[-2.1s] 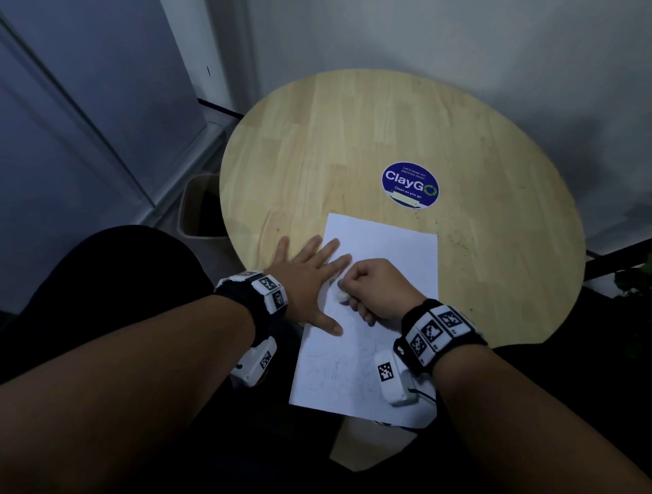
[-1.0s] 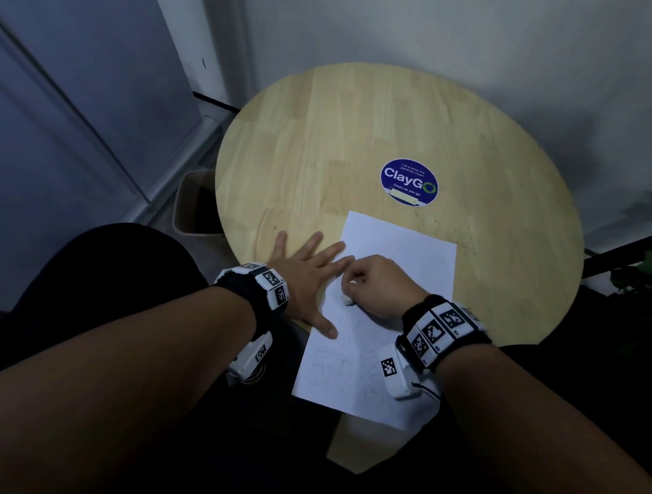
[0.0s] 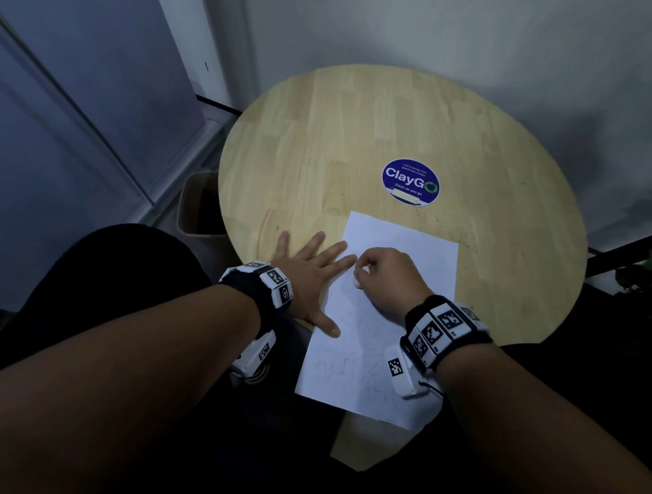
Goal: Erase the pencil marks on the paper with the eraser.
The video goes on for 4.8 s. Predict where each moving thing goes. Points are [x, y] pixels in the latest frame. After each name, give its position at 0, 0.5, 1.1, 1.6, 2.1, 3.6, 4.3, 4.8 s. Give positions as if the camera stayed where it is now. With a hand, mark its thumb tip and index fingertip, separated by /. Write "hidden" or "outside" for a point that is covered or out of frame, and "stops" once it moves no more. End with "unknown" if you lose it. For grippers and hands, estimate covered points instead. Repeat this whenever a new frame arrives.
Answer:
small white eraser: [360, 280] [345, 292] [348, 290] [336, 300] [336, 304] [383, 255] [377, 248] [453, 252]
left hand: [340, 335]/[351, 254] [340, 336]/[352, 254] [340, 335]/[352, 254] [340, 337]/[351, 255] [338, 337]/[349, 257] [336, 328]/[334, 242] [327, 333]/[331, 245] [327, 332]/[330, 245]
right hand: [360, 268]/[355, 275] [349, 280]/[342, 289] [351, 280]/[346, 289] [338, 289]/[333, 298] [336, 292]/[335, 300] [384, 248]/[382, 256] [378, 250]/[375, 246] [440, 255]/[439, 252]

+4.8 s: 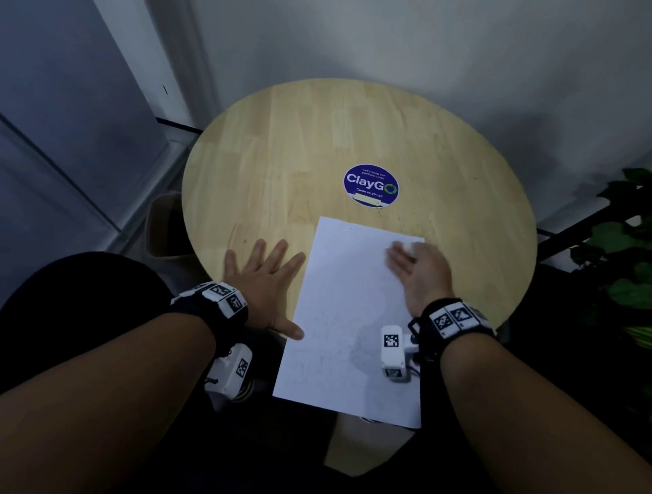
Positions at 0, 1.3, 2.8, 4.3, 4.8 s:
small white eraser: [415, 247] [315, 289] [312, 310] [314, 312] [319, 307]
white sheet of paper: [357, 317] [361, 304] stops
left hand: [303, 338]/[299, 252] [314, 331]/[317, 258] [314, 335]/[312, 257] [321, 337]/[318, 258] [320, 337]/[318, 258]
right hand: [403, 251]/[402, 249] [317, 274]/[318, 281] [314, 297]/[312, 305] [316, 298]/[312, 306] [320, 292]/[318, 301]

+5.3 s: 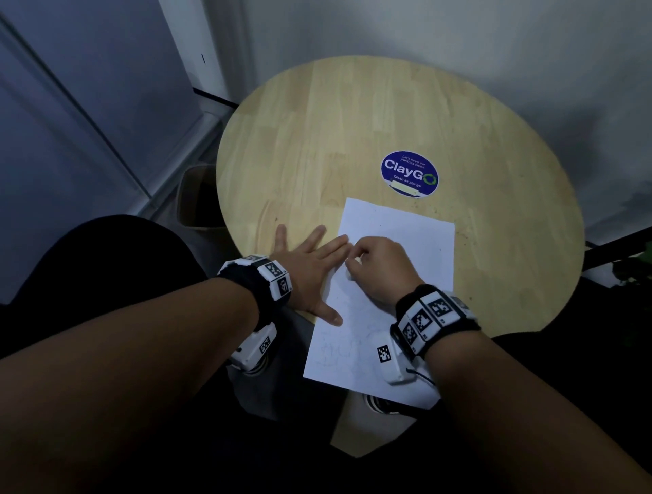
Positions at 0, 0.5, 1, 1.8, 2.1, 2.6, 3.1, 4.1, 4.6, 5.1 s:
small white eraser: [351, 274] [348, 296] [348, 293] [356, 280] [359, 277] [347, 288] [351, 280] [350, 296] [351, 286] [383, 254]
left hand: [344, 323]/[348, 243] [343, 325]/[347, 245] [342, 326]/[346, 245] [342, 324]/[347, 244] [356, 318]/[355, 246] [355, 319]/[352, 242] [355, 321]/[354, 242] [353, 323]/[351, 244] [354, 321]/[351, 241] [348, 317]/[349, 232]
right hand: [354, 260]/[350, 269] [352, 280]/[346, 288] [351, 279]/[347, 287] [360, 273]/[356, 279] [360, 265]/[360, 272] [349, 274]/[349, 284] [351, 268]/[348, 277] [352, 282]/[351, 289] [354, 269]/[353, 278] [386, 244]/[382, 257]

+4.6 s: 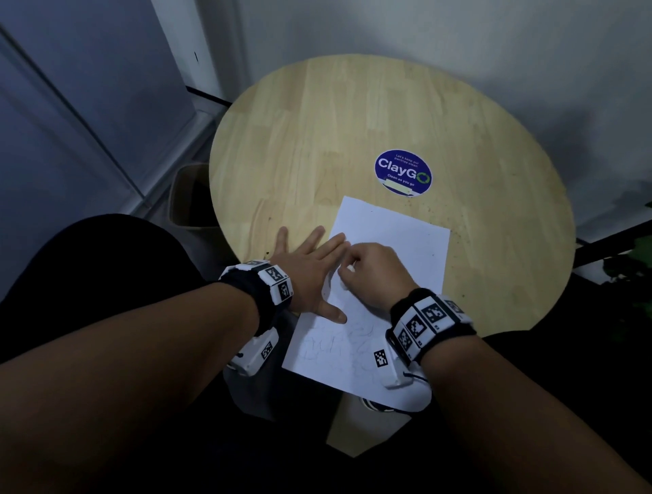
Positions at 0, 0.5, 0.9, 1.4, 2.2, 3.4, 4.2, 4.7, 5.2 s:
small white eraser: [345, 284] [377, 252] [353, 250] [382, 236] [402, 230] [351, 291] [353, 312] [361, 286] [352, 290]
left hand: [349, 319]/[346, 240] [342, 316]/[343, 231] [316, 324]/[329, 237] [314, 324]/[329, 238] [309, 326]/[332, 238] [354, 326]/[358, 252] stops
right hand: [348, 268]/[347, 277] [380, 242]/[376, 256] [353, 249]/[354, 248] [385, 232]/[379, 232] [404, 234]/[400, 230] [354, 280]/[350, 285] [357, 298]/[352, 305] [361, 278]/[358, 285] [355, 279]/[351, 287]

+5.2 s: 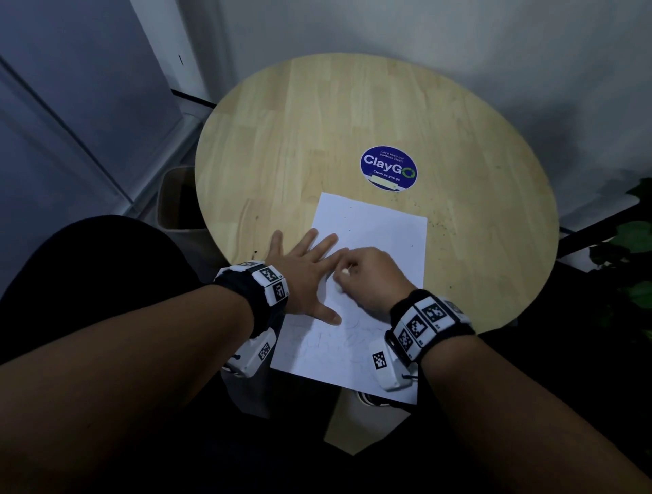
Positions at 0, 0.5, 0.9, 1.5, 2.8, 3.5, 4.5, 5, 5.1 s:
small white eraser: [340, 285] [333, 304] [334, 286] [351, 279] [344, 306] [344, 301] [349, 283] [345, 295] [353, 274]
right hand: [344, 274]/[339, 281] [338, 291]/[333, 299] [339, 276]/[332, 282] [354, 265]/[353, 276] [348, 293]/[345, 299] [347, 288]/[343, 295] [349, 272]/[347, 277] [346, 281]/[344, 287] [350, 262]/[349, 268]

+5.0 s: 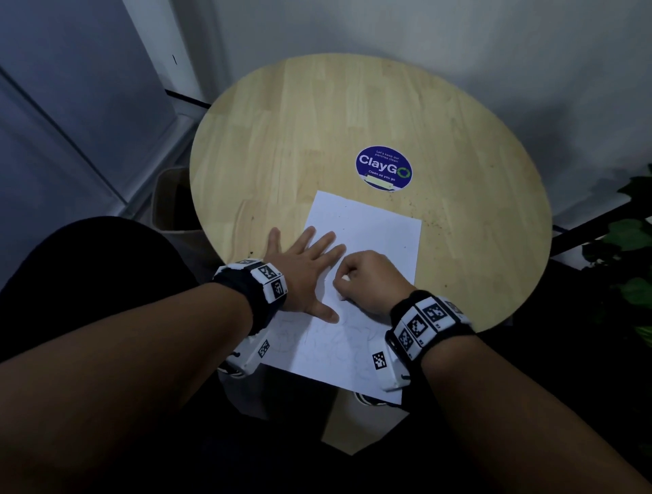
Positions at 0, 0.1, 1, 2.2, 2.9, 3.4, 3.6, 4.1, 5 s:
small white eraser: [341, 294] [349, 273] [359, 273] [344, 297] [353, 282] [347, 289] [345, 306] [347, 279] [368, 272]
right hand: [342, 280]/[340, 286] [346, 262]/[345, 268] [358, 259]/[359, 273] [347, 283]/[342, 291] [356, 274]/[349, 282] [353, 276]/[346, 285] [349, 291]/[345, 300] [349, 270]/[344, 278] [372, 258]/[370, 266]

